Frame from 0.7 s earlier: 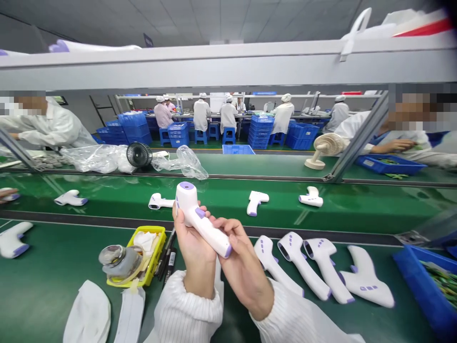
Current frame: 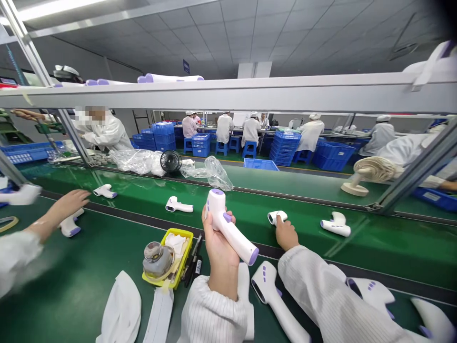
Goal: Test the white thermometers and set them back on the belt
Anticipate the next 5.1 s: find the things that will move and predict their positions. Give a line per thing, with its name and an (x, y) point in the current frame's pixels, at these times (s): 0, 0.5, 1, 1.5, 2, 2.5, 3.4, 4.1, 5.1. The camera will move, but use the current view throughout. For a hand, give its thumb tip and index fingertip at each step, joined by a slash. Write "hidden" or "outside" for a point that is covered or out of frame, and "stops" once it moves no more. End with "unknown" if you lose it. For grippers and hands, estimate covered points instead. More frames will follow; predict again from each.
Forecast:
white and purple thermometer: (228, 227) (262, 229) (258, 225) (183, 203) stops
white and purple thermometer: (277, 217) (342, 227) (321, 231) (302, 243) (320, 256) (321, 254) (315, 240) (257, 233) (214, 223)
white and purple thermometer: (336, 226) (336, 226) (336, 226) (336, 226) (336, 226) (336, 226) (336, 226) (336, 226) (246, 210)
left hand: (209, 211)/(208, 204) (259, 219)/(232, 197) (249, 224)/(240, 217) (330, 264)/(304, 224) (347, 274)/(320, 228) (342, 272)/(314, 225) (309, 245)/(296, 218) (223, 215)/(234, 212) (195, 208)/(195, 200)
right hand: (279, 227)/(276, 219) (323, 227)/(321, 215) (329, 225)/(324, 221) (327, 235)/(306, 215) (342, 239)/(331, 229) (341, 241)/(326, 229) (318, 240)/(314, 218) (284, 261)/(274, 259) (246, 208)/(247, 200)

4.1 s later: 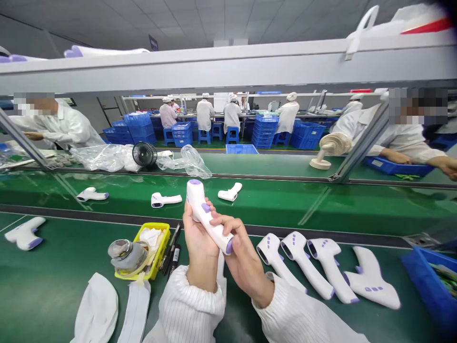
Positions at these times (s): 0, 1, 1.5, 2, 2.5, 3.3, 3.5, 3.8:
white and purple thermometer: (207, 215) (181, 211) (229, 222) (143, 202) stops
white and purple thermometer: (230, 192) (220, 195) (292, 211) (260, 214) (261, 221) stops
left hand: (187, 203)/(197, 198) (157, 199)/(159, 191) (234, 212)/(222, 198) (248, 210)/(241, 199) (276, 227)/(258, 198) (277, 229)/(262, 199) (276, 227)/(260, 198) (274, 226)/(256, 198)
right hand: (234, 237)/(225, 236) (218, 192)/(220, 185) (303, 193)/(295, 191) (281, 197)/(271, 195) (275, 204)/(265, 195) (274, 205)/(264, 200) (273, 208)/(262, 199) (270, 212)/(260, 199)

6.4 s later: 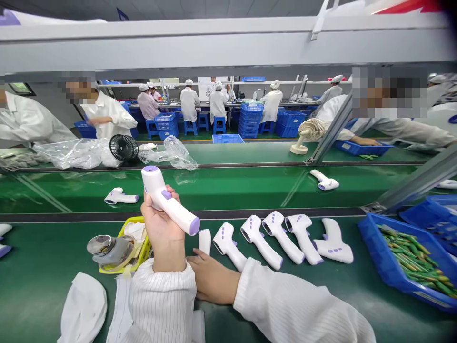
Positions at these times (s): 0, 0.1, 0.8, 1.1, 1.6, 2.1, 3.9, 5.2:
white and purple thermometer: (167, 200) (167, 200) (218, 195) (212, 210) (144, 186) stops
white and purple thermometer: hidden (203, 243) (269, 187) (266, 188) (255, 197) (248, 199) (194, 200) (213, 190)
white and purple thermometer: (324, 181) (324, 181) (324, 181) (324, 181) (324, 181) (324, 181) (324, 181) (270, 198)
left hand: (149, 193)/(152, 184) (150, 193)/(155, 184) (223, 197)/(206, 177) (211, 200)/(206, 198) (258, 215)/(242, 184) (255, 210)/(239, 182) unknown

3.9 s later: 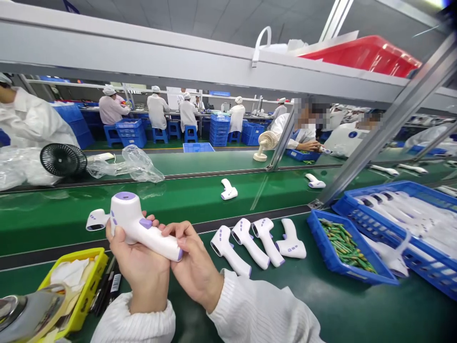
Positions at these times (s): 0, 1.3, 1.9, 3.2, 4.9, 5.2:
white and purple thermometer: (141, 227) (167, 210) (24, 230) stops
white and purple thermometer: (228, 191) (230, 210) (211, 212) (202, 221) (148, 227) (145, 224)
right hand: (174, 243)/(179, 239) (239, 186)/(235, 190) (221, 192)/(218, 192) (212, 204)/(206, 197) (177, 247)/(167, 249) (180, 232)/(176, 225)

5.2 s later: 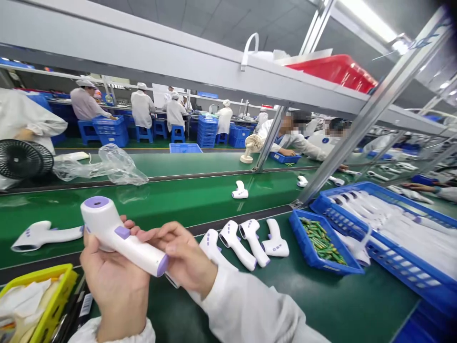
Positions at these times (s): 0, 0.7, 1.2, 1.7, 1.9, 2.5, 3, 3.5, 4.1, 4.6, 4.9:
white and purple thermometer: (121, 236) (132, 235) (161, 215) (151, 213) outside stops
white and purple thermometer: (240, 191) (218, 195) (222, 216) (198, 221) (194, 224) (193, 226) (193, 226) (190, 226) (186, 217) (129, 240) (131, 240)
left hand: (100, 232)/(109, 219) (106, 224)/(108, 210) (172, 219)/(147, 195) (158, 214)/(151, 209) (193, 225)/(188, 203) (206, 234)/(193, 202) (206, 234)/(193, 202) (202, 231)/(189, 205) (186, 225)/(174, 199) (124, 224)/(137, 215) (119, 227)/(128, 222)
right hand: (163, 241)/(160, 234) (213, 189)/(213, 186) (229, 189)/(225, 195) (212, 193)/(205, 193) (211, 194)/(202, 196) (205, 203)/(198, 195) (204, 205)/(198, 197) (200, 212)/(193, 198) (193, 212)/(191, 193) (144, 289)/(125, 267) (156, 280)/(140, 277)

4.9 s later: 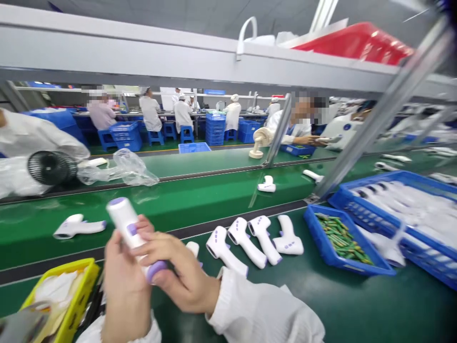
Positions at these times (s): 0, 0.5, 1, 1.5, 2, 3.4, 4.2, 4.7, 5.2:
white and purple thermometer: (134, 236) (125, 234) (137, 231) (156, 210) (161, 217) (123, 222) stops
white and purple thermometer: (266, 185) (266, 185) (244, 185) (227, 201) (197, 218) (192, 228) (182, 228) (132, 240) (88, 249)
left hand: (128, 224)/(135, 220) (105, 231)/(99, 213) (103, 221)/(105, 214) (162, 214)/(140, 193) (163, 215)/(161, 213) (211, 234)/(189, 198) (202, 229)/(183, 198) (146, 213)/(153, 201) (118, 223)/(128, 218)
right hand: (155, 274)/(141, 271) (191, 211)/(188, 209) (235, 189)/(236, 187) (237, 179)/(227, 181) (209, 192)/(209, 191) (202, 204)/(193, 198) (194, 215)/(189, 199) (159, 249)/(144, 228) (161, 251)/(154, 260)

